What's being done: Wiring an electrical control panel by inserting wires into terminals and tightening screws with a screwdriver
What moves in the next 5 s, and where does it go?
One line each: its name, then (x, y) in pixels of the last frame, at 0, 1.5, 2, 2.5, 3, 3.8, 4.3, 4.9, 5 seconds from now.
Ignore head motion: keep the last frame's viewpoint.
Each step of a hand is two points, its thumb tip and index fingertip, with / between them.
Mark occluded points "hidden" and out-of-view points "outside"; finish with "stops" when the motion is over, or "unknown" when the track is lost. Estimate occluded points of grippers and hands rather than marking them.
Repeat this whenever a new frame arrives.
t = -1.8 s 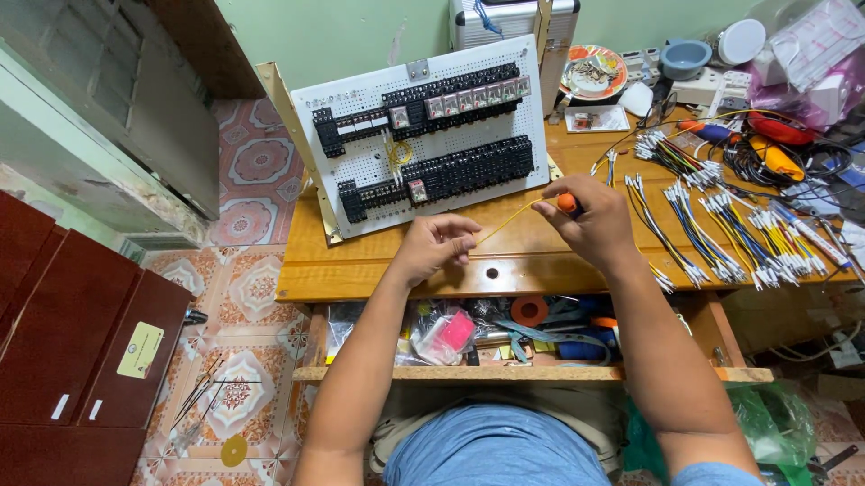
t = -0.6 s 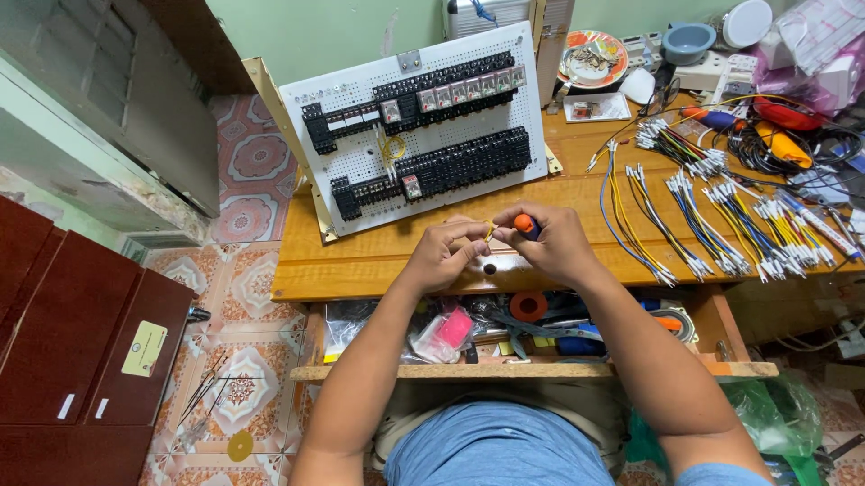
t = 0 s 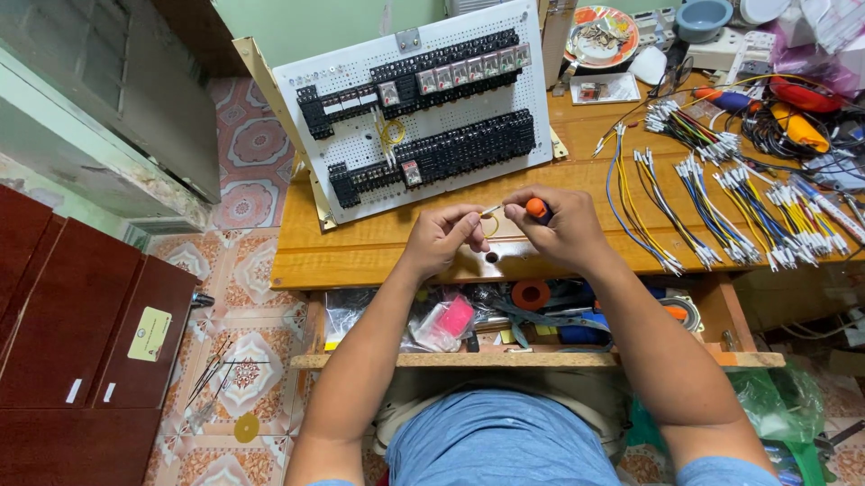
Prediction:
orange and blue screwdriver: (538, 209) (526, 220) (523, 222) (536, 213) (533, 214) (530, 220) (530, 224) (515, 213) (502, 199)
short yellow wire with white ends: (493, 223) (496, 218) (492, 218) (446, 181) (364, 137) (380, 132) stops
left hand: (475, 217)/(488, 210) (485, 215)/(490, 207) (479, 216)/(483, 212) (428, 179)/(430, 179) (353, 140)/(350, 147) (373, 133)/(372, 132) stops
right hand: (508, 209)/(506, 205) (505, 218)/(506, 219) (505, 223)/(508, 223) (510, 209)/(514, 213) (509, 213)/(512, 217) (502, 220)/(504, 219) (499, 222)/(500, 224) (496, 215)/(483, 211) (474, 209)/(466, 194)

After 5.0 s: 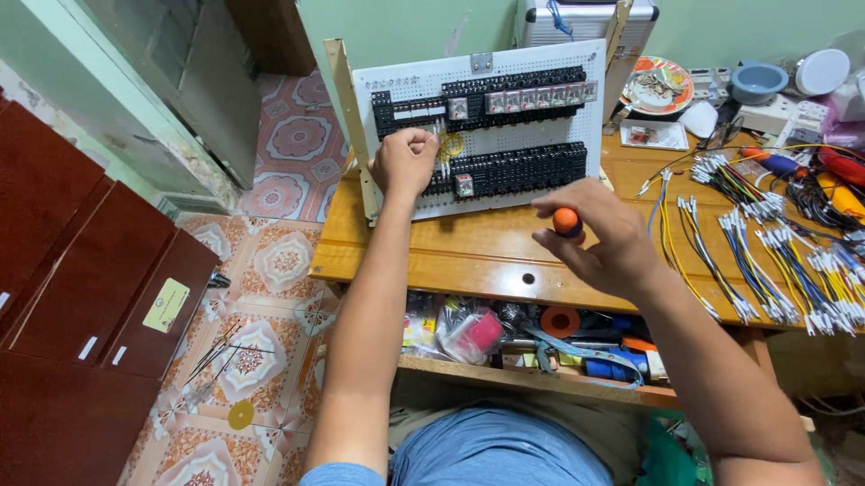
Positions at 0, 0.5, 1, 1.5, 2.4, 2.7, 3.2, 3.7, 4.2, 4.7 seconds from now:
orange and blue screwdriver: (568, 221) (462, 116) (447, 114) (445, 124) hidden hidden hidden hidden hidden hidden
right hand: (537, 227)/(534, 212) (458, 125)/(462, 108) (442, 121)/(446, 109) (440, 131)/(442, 119) (431, 108)/(421, 98) (423, 113)/(425, 100) (438, 107)/(429, 98) (416, 117)/(421, 107) (419, 118)/(428, 103) (428, 115)/(414, 76)

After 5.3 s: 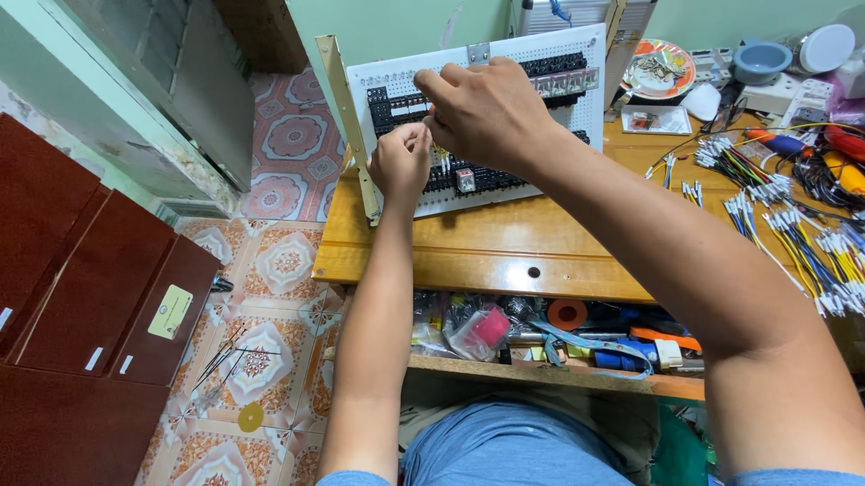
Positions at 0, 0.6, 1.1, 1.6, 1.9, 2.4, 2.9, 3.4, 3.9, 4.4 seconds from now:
orange and blue screwdriver: hidden (478, 138) (479, 160) (462, 178) (457, 183) (458, 205) (458, 214) (460, 213) (457, 200) (454, 186)
left hand: (428, 126)/(432, 134) (430, 157)/(435, 144) (437, 154)/(436, 147) stops
right hand: (431, 113)/(430, 85) (464, 136)/(479, 123) (471, 164)/(482, 148) (461, 187)/(471, 173) (454, 192)/(468, 185) (456, 219)/(467, 218) (460, 229)/(470, 231) (460, 225)/(472, 229) (443, 196)/(455, 188) (446, 208)/(449, 192)

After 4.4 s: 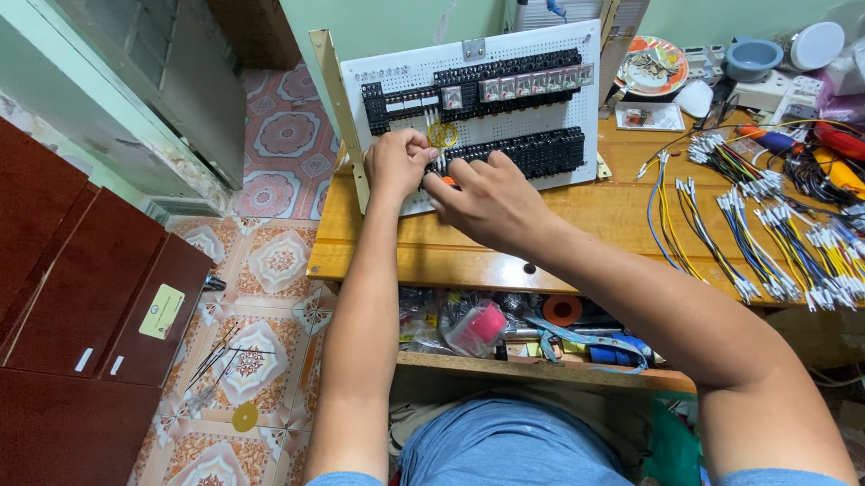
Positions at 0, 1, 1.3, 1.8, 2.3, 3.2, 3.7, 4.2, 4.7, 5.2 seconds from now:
orange and blue screwdriver: (447, 182) (447, 193) (447, 194) (445, 196) (464, 177) (482, 173) (476, 174) (468, 176) (457, 185) (457, 190)
right hand: (440, 204)/(442, 188) (439, 208)/(440, 204) (440, 211)/(439, 207) (436, 212)/(428, 204) (464, 191)/(452, 187) (494, 176)/(482, 180) (488, 178)/(477, 181) (481, 183)/(471, 187) (462, 193)/(459, 197) (454, 203)/(447, 203)

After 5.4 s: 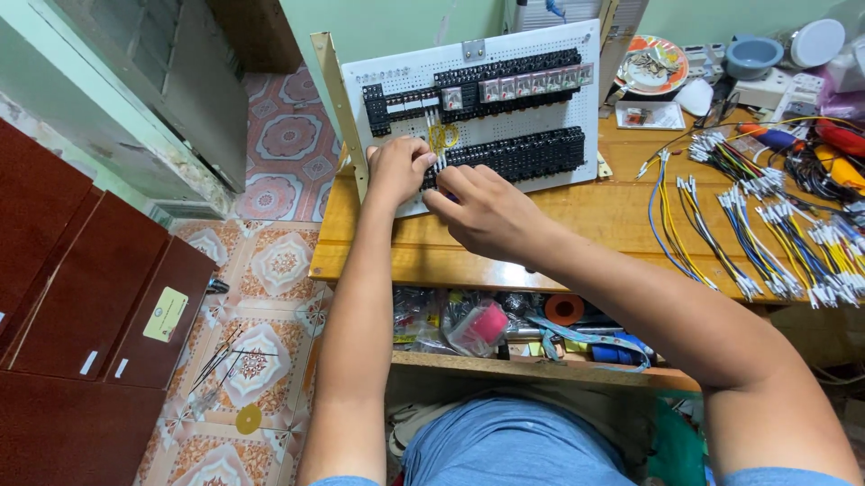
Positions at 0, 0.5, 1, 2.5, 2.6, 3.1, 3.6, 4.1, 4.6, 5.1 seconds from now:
orange and blue screwdriver: (446, 193) (441, 190) hidden (586, 211) (593, 214) (608, 212) (607, 215) (608, 216) (608, 217) (681, 215)
left hand: (434, 155)/(431, 162) (432, 156)/(431, 161) (431, 156)/(431, 161) (434, 158)/(428, 167) (433, 157)/(428, 168) (427, 146)/(428, 156) (427, 137)/(431, 145) (435, 136)/(433, 147) (435, 138)/(433, 148) (437, 143)/(427, 147)
right hand: (451, 207)/(436, 198) (440, 203)/(430, 185) (442, 202)/(445, 190) (605, 208)/(613, 208) (616, 211)/(623, 211) (633, 204)/(638, 208) (628, 205)/(634, 208) (625, 205)/(631, 207) (623, 205)/(630, 208) (717, 179)/(710, 189)

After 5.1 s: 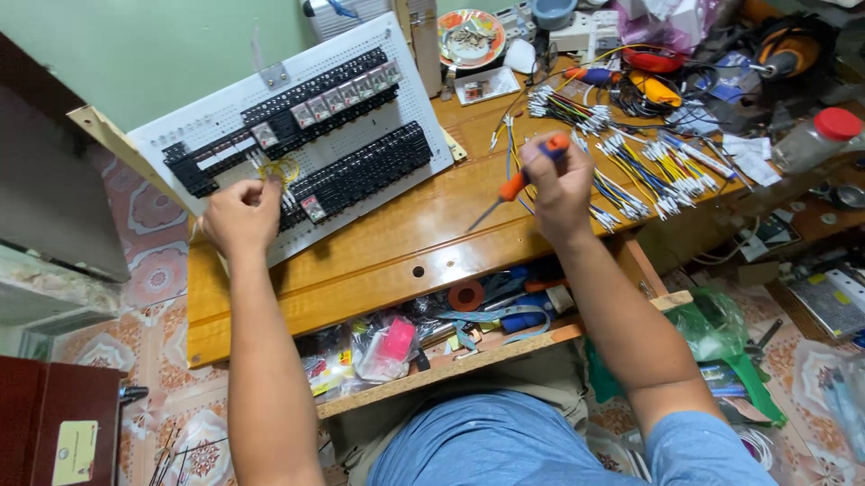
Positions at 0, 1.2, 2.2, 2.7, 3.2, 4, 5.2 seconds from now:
orange and blue screwdriver: (515, 185) (630, 169) (647, 170) (646, 170) (650, 174) (658, 169) (650, 175)
left hand: (277, 181)/(270, 187) (277, 181)/(278, 197) (275, 183)/(269, 196) (267, 187)/(261, 204) stops
right hand: (529, 144)/(530, 153) (620, 182)/(634, 184) (635, 181)/(643, 187) (636, 181)/(637, 177) (637, 187)/(641, 181) (646, 182)/(650, 178) (632, 191)/(637, 185)

